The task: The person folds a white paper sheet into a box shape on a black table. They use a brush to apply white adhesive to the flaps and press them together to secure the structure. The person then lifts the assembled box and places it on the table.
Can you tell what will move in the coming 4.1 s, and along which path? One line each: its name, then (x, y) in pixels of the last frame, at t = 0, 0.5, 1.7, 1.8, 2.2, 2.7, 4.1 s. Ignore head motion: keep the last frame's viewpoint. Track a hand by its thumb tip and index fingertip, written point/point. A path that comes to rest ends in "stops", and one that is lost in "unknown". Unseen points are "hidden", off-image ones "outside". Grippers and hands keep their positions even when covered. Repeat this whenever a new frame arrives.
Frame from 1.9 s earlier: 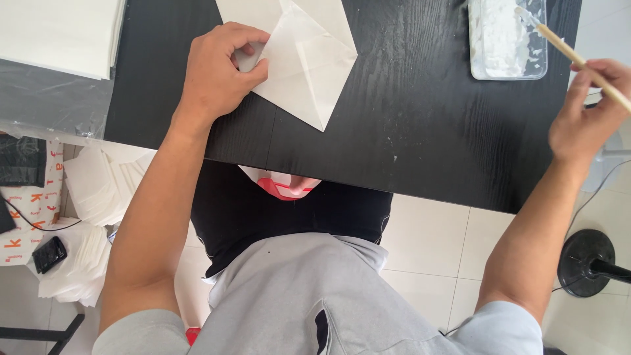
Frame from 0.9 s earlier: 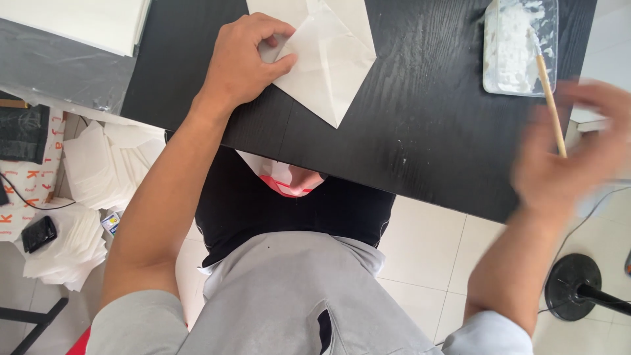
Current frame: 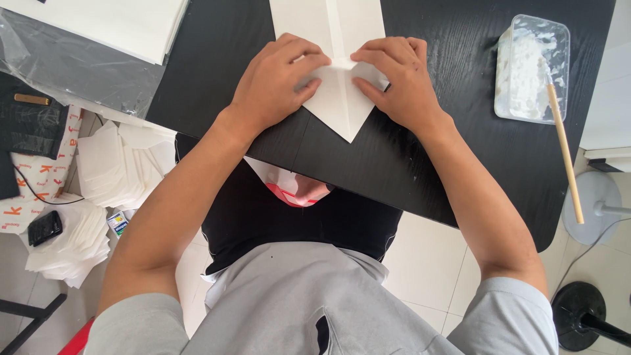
left hand: (316, 76)/(325, 63) (316, 84)/(331, 88) (323, 103)/(335, 96) (324, 103)/(336, 96) (302, 109)/(326, 106) (305, 96)/(326, 87) (320, 143)/(321, 124)
right hand: (355, 75)/(353, 58) (369, 84)/(349, 87) (380, 99)/(347, 100) (380, 100)/(348, 100) (391, 99)/(359, 94) (374, 89)/(344, 90) (392, 123)/(367, 123)

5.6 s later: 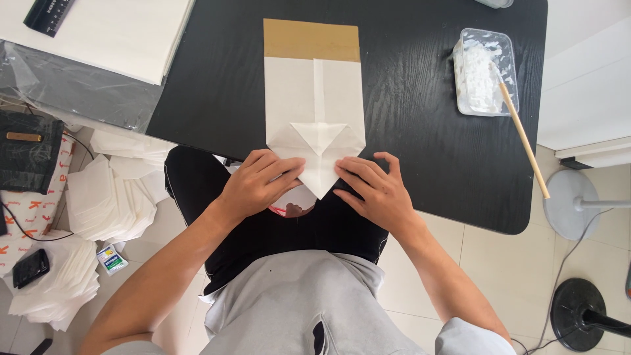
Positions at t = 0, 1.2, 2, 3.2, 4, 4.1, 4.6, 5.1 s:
white paper bag with brown band: (314, 99) (319, 107) (311, 88) (290, 67) (292, 50) stops
left hand: (302, 178)/(302, 171) (313, 173)/(313, 171) (313, 147)/(324, 141) (302, 124)/(317, 109) (300, 115)/(314, 100) stops
right hand: (337, 188)/(336, 171) (345, 172)/(346, 172) (340, 140)/(344, 129) (317, 161)/(334, 127) (322, 147)/(339, 120) (317, 151)/(329, 120) (316, 153)/(327, 125) (361, 150)/(371, 118)

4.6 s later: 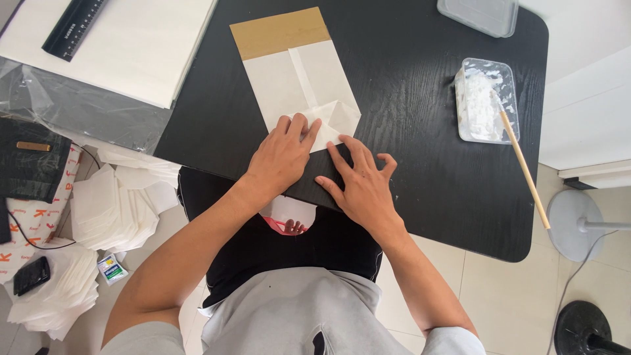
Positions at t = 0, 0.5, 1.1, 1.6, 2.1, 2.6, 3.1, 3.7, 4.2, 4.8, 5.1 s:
white paper bag with brown band: (296, 79) (299, 75) (298, 69) (298, 68) (298, 66) (298, 65) (300, 67) (305, 67) (311, 81) stops
wooden-handled glue brush: (521, 158) (521, 158) (557, 146) (577, 91) (568, 90) (565, 92) (566, 77) (511, 88) (465, 103) (458, 109) (459, 110)
left hand: (303, 142)/(316, 123) (302, 140)/(316, 122) (309, 145)/(308, 147) (310, 144)/(308, 143) (311, 144)/(311, 142) (309, 146)/(316, 141) (309, 144)/(315, 142) (305, 141)/(306, 139) (306, 139)/(310, 139) (307, 143)/(314, 138) (306, 143)/(315, 139)
right hand: (319, 177)/(330, 148) (362, 174)/(373, 142) (552, 148)/(572, 143) (600, 92)/(593, 91) (577, 91)/(572, 89) (576, 89)/(572, 91) (613, 110)/(584, 100) (531, 88)/(527, 88) (458, 100)/(455, 104) (445, 108)/(443, 111) (443, 110)/(440, 112)

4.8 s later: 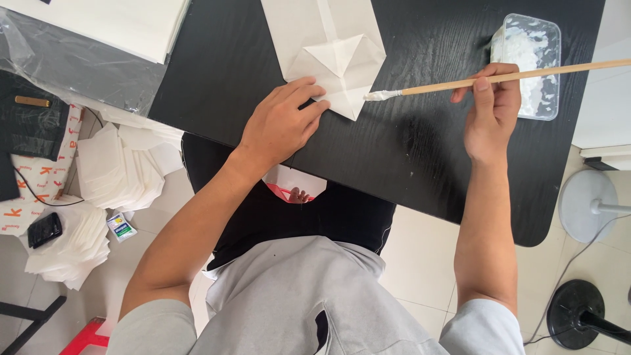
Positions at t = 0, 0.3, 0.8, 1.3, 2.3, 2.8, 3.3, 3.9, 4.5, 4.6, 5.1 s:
white paper bag with brown band: (325, 39) (324, 38) (322, 24) (320, 22) (325, 40) (326, 41) (325, 41) (325, 40) (325, 39) (326, 37) (330, 26)
wooden-handled glue brush: (498, 79) (498, 80) (500, 81) (496, 81) (497, 80) (497, 82) (495, 82) (501, 81) (509, 81) (525, 82) outside
right hand: (481, 77)/(477, 80) (478, 79)/(474, 81) (482, 79)/(473, 79) (480, 79)/(472, 79) (475, 79)/(470, 80) (473, 81)/(469, 82) (469, 81)/(465, 83) (475, 79)/(470, 82) (489, 79)/(483, 80) (518, 78)/(512, 79) outside

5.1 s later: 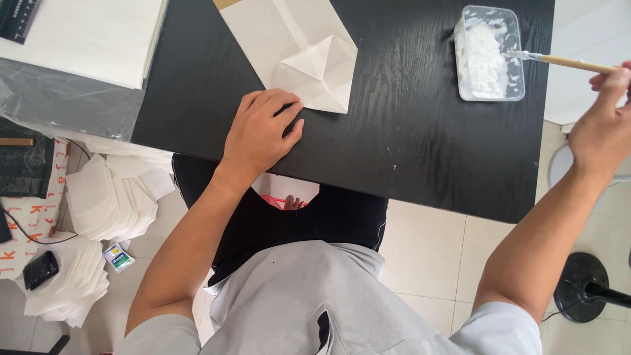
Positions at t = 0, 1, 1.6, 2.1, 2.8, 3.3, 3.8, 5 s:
white paper bag with brown band: (293, 37) (273, 30) (270, 36) (271, 37) (270, 38) (270, 37) (270, 36) (275, 32)
wooden-handled glue brush: (587, 66) (588, 72) (467, 101) (450, 101) (447, 104) (444, 109) (441, 113) (504, 106)
left hand: (297, 118)/(299, 110) (327, 117)/(334, 110) (332, 113)/(346, 98) (331, 113)/(346, 98) (332, 114)/(345, 99) (332, 114)/(344, 99) (332, 114)/(344, 100) (328, 113)/(336, 104)
right hand: (626, 75)/(604, 78) (613, 83)/(606, 82) (448, 89)/(447, 89) (428, 91)/(429, 90) (423, 90)/(423, 90) (420, 94)/(422, 94) (417, 99)/(420, 99) (488, 92)/(489, 91)

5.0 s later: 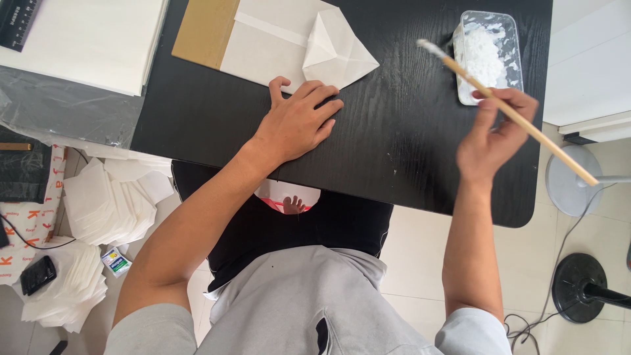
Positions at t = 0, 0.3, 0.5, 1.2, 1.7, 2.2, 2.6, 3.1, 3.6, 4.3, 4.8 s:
white paper bag with brown band: (276, 35) (283, 39) (283, 41) (282, 41) (283, 43) (282, 42) (283, 40) (294, 37) (301, 80) (304, 92) (304, 86)
wooden-handled glue brush: (507, 110) (563, 121) (484, 144) (442, 153) (442, 160) (459, 148) (458, 150) (580, 127) (543, 136) (532, 138) (532, 138)
left hand: (330, 117)/(337, 107) (324, 119)/(330, 104) (325, 118)/(330, 102) (324, 118)/(330, 102) (324, 117)/(329, 105) (322, 117)/(327, 106) (323, 117)/(326, 108) (321, 136)/(316, 113) (314, 199)/(308, 134) (299, 158)/(278, 136) (298, 142)/(286, 134)
right hand: (491, 96)/(492, 95) (555, 112)/(550, 114) (469, 128)/(470, 128) (419, 131)/(419, 134) (415, 138)/(415, 135) (429, 127)/(429, 128) (430, 129)/(430, 130) (570, 112)/(564, 113) (520, 124)/(542, 112) (468, 199)/(496, 182) (321, 209)/(313, 181)

